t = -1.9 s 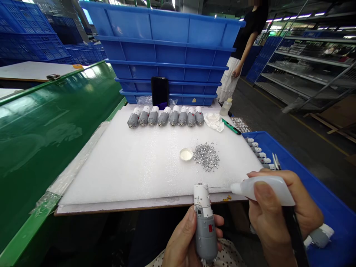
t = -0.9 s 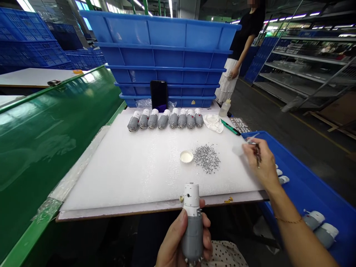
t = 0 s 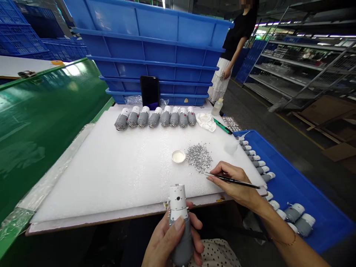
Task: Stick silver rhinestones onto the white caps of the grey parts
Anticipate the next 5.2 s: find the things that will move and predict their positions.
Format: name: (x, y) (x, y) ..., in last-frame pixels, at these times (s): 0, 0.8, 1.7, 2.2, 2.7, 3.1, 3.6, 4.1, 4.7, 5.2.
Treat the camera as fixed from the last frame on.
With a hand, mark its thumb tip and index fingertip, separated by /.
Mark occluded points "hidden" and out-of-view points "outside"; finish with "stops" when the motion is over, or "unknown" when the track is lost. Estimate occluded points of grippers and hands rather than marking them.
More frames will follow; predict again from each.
grey part with white cap: (180, 225) (173, 215) (168, 215) (170, 216) (168, 218) (167, 221) (177, 216) stops
black tweezers: (231, 180) (228, 223) (224, 228) (201, 154) (199, 155) (218, 163) (219, 199) (221, 201) (218, 202) (218, 203)
left hand: (185, 214)/(194, 205) (185, 200)/(184, 197) (179, 203)/(176, 196) (166, 202)/(178, 197) (164, 204)/(178, 200) (162, 204)/(180, 198) (170, 205)/(185, 198) (173, 206)/(182, 198) (172, 209)/(179, 195) (172, 208)/(178, 196)
right hand: (210, 176)/(214, 178) (199, 216)/(198, 218) (191, 217)/(187, 221) (178, 157)/(188, 162) (177, 156)/(188, 162) (186, 161)/(195, 169) (185, 186)/(193, 199) (187, 188)/(195, 200) (185, 190)/(193, 202) (184, 191)/(191, 202)

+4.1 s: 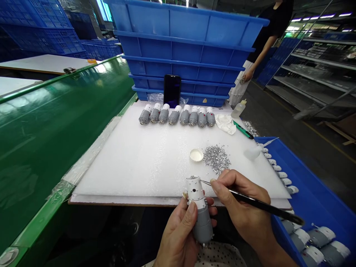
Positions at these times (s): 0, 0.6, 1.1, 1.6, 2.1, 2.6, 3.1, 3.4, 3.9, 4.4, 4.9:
grey part with white cap: (199, 210) (197, 209) (196, 209) (196, 210) (192, 207) (190, 208) (188, 209) (191, 206) (187, 207) stops
black tweezers: (249, 201) (246, 202) (246, 203) (245, 202) (262, 190) (256, 188) (249, 198) (263, 213) (252, 239) (256, 239) (257, 241)
left hand: (196, 199)/(204, 193) (196, 201)/(200, 190) (194, 200)/(198, 191) (195, 201)/(199, 191) (192, 199)/(197, 192) (209, 204)/(201, 198) (207, 203)/(200, 199) (206, 197)/(203, 194) (200, 198)/(197, 193) (200, 201)/(198, 194) (202, 207)/(199, 198)
right hand: (212, 184)/(219, 196) (210, 185)/(217, 198) (209, 186)/(215, 198) (210, 187)/(216, 198) (231, 177)/(235, 187) (231, 175)/(237, 183) (231, 180)/(235, 189) (231, 191)/(236, 201) (217, 214)/(218, 219) (216, 217)/(221, 225) (215, 222)/(221, 228)

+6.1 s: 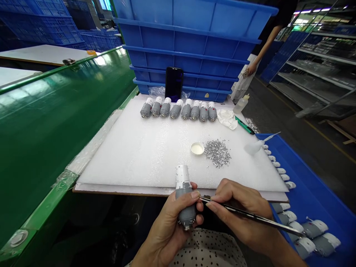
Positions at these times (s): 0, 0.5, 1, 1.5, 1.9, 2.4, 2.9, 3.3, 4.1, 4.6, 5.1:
grey part with white cap: (185, 197) (183, 194) (181, 197) (180, 197) (190, 196) (193, 196) (189, 195) (186, 194) (184, 198) (191, 211) (197, 218)
black tweezers: (249, 216) (242, 184) (214, 146) (229, 148) (246, 177) (245, 181) (246, 183) (246, 178) (249, 184) (265, 213) (262, 215)
left hand: (197, 192)/(196, 186) (187, 184)/(195, 185) (188, 188)/(191, 186) (181, 187)/(193, 189) (183, 186)/(198, 183) (189, 189)/(198, 183) (190, 190)/(194, 182) (191, 191)/(194, 185) (186, 188)/(191, 186) (185, 188)/(204, 199) (195, 188)/(209, 207)
right hand: (211, 204)/(216, 211) (210, 176)/(220, 187) (200, 148)/(206, 154) (202, 144)/(212, 153) (210, 165)/(220, 178) (207, 168)/(217, 182) (207, 170)/(218, 184) (209, 169)/(220, 184) (210, 174)/(220, 183) (219, 193)/(226, 196) (216, 200)/(223, 200)

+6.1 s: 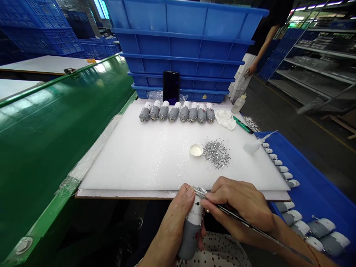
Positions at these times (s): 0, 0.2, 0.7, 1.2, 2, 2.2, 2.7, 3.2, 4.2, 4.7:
grey part with white cap: (192, 224) (191, 222) (192, 224) (193, 223) (185, 203) (186, 204) (185, 204) (186, 200) stops
black tweezers: (248, 225) (244, 225) (248, 220) (247, 219) (245, 173) (243, 166) (241, 164) (243, 171) (243, 213) (241, 211)
left hand: (195, 188)/(200, 211) (196, 187)/(198, 206) (193, 187)/(206, 219) (195, 187)/(204, 211) (185, 181)/(189, 179) (198, 189)/(195, 185) (202, 190)/(197, 191) (199, 186)/(196, 186) (196, 187)/(197, 186) (196, 187)/(196, 184)
right hand: (208, 201)/(210, 211) (207, 201)/(211, 212) (212, 202)/(213, 206) (209, 201)/(210, 206) (220, 165)/(226, 171) (218, 162)/(225, 167) (218, 161)/(224, 168) (219, 165)/(226, 171) (209, 202)/(212, 205) (208, 199)/(210, 203)

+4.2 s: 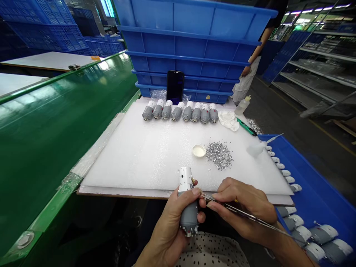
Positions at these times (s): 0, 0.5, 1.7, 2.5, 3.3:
grey part with white cap: (187, 200) (188, 199) (184, 199) (194, 198) (191, 199)
black tweezers: (249, 217) (247, 214) (237, 154) (242, 191) (240, 195)
left hand: (200, 188)/(200, 187) (199, 188)/(199, 185) (186, 182)/(197, 188) (202, 188)/(196, 183) (201, 190)/(194, 189)
right hand: (213, 204)/(217, 207) (212, 201)/(215, 205) (208, 147)/(216, 156) (210, 174)/(218, 190) (208, 177)/(215, 192)

